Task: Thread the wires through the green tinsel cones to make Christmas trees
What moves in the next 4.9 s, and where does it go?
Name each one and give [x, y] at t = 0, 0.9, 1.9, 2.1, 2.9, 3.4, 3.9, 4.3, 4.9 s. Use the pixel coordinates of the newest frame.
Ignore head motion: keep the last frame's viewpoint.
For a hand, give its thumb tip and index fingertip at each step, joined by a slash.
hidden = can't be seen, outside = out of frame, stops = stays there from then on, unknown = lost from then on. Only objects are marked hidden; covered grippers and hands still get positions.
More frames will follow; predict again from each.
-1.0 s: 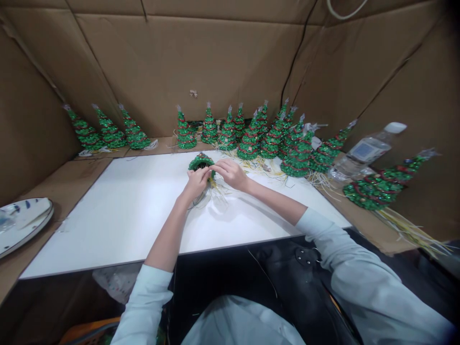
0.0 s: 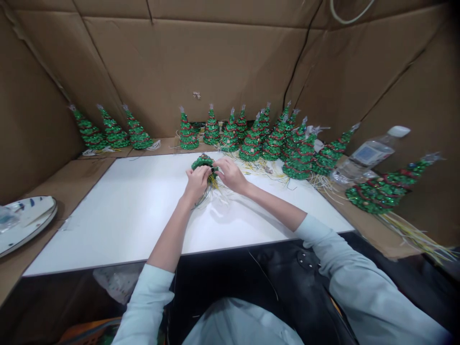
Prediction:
left hand: [210, 170]/[212, 174] [209, 171]/[212, 174] [210, 171]/[214, 174] [210, 170]/[214, 171] [212, 171]/[213, 164] [190, 161]/[188, 161] [184, 163]/[181, 161] [188, 165]/[174, 158] [206, 187]/[207, 187]
right hand: [216, 171]/[212, 168] [213, 171]/[220, 166] [214, 169]/[221, 163] [213, 169]/[221, 165] [214, 164]/[221, 160] [203, 175]/[211, 170] [214, 187]/[216, 177] [212, 185]/[214, 185] [212, 187]/[214, 187]

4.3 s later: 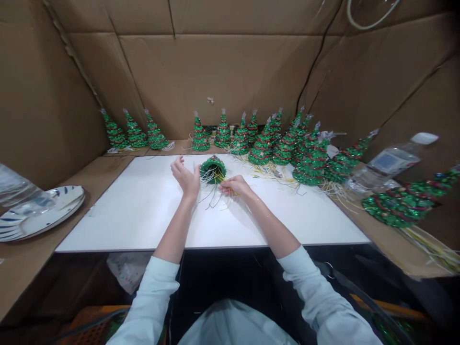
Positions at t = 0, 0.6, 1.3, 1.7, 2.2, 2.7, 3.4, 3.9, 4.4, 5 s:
left hand: [198, 165]/[186, 157] [215, 186]/[215, 186] [219, 185]/[219, 184] [212, 178]/[209, 184] [200, 177]/[197, 179] [199, 172]/[200, 170] [215, 178]/[219, 178] stops
right hand: [220, 185]/[222, 185] [220, 186]/[222, 186] [214, 182]/[221, 188] [226, 182]/[227, 185] [222, 184]/[223, 186] [212, 179]/[212, 181] [221, 180]/[220, 180] [233, 179]/[231, 181] [249, 168]/[247, 172] [219, 175]/[217, 176]

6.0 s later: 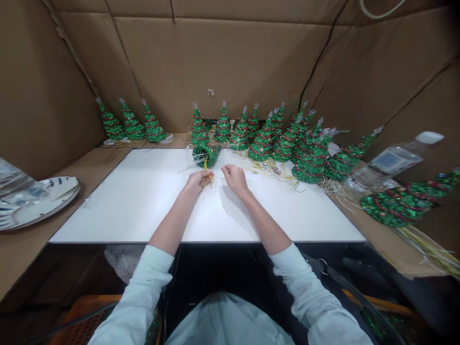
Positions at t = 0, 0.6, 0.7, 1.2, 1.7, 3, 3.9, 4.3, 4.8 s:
right hand: [224, 168]/[221, 173] [217, 180]/[214, 182] [221, 181]/[219, 183] [212, 179]/[213, 181] [219, 179]/[216, 181] [214, 186]/[216, 186] [217, 187]/[219, 189] [222, 191]/[223, 191] [220, 171]/[220, 174]

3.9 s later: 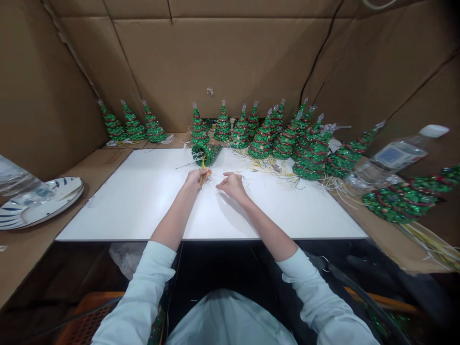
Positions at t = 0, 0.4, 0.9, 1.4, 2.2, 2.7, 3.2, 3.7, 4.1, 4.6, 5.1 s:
right hand: [217, 186]/[219, 188] [222, 190]/[223, 189] [219, 170]/[219, 173] [213, 180]/[214, 184] [218, 182]/[219, 185] [211, 175]/[210, 177] [207, 180]/[209, 189] [211, 180]/[214, 185] [214, 184]/[215, 187] [214, 176]/[215, 179] [218, 170]/[215, 170]

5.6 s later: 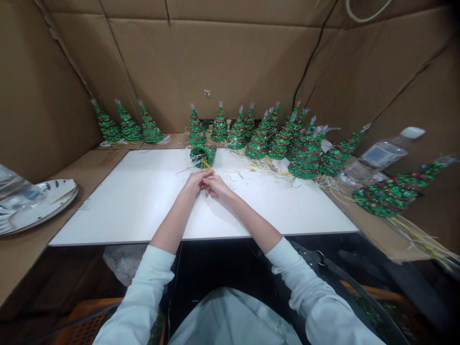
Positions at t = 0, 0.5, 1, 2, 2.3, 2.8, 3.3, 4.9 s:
left hand: [212, 171]/[212, 172] [212, 169]/[211, 170] [211, 170]/[211, 170] [206, 171]/[208, 170] [207, 173]/[209, 171] [205, 171]/[208, 169] [206, 172]/[209, 170] [204, 170]/[202, 170]
right hand: [203, 180]/[203, 184] [207, 180]/[207, 182] [208, 179]/[207, 182] [210, 179]/[210, 186] [212, 184]/[211, 189] [209, 189]/[209, 188] [210, 187]/[210, 189] [205, 166]/[204, 173]

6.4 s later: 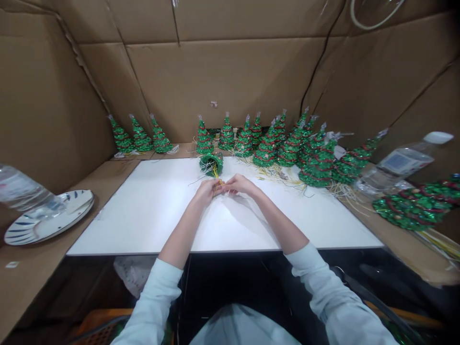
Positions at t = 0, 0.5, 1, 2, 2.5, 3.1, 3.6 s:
left hand: [220, 180]/[222, 181] [221, 184]/[222, 182] [222, 185]/[223, 182] [223, 182]/[217, 179] [226, 185]/[218, 179] [218, 181]/[214, 176] [221, 172]/[223, 164]
right hand: [222, 189]/[224, 192] [225, 175]/[225, 177] [225, 176]/[222, 176] [217, 170]/[218, 171] [215, 174]/[215, 172] [218, 177]/[217, 174] [225, 168]/[221, 165]

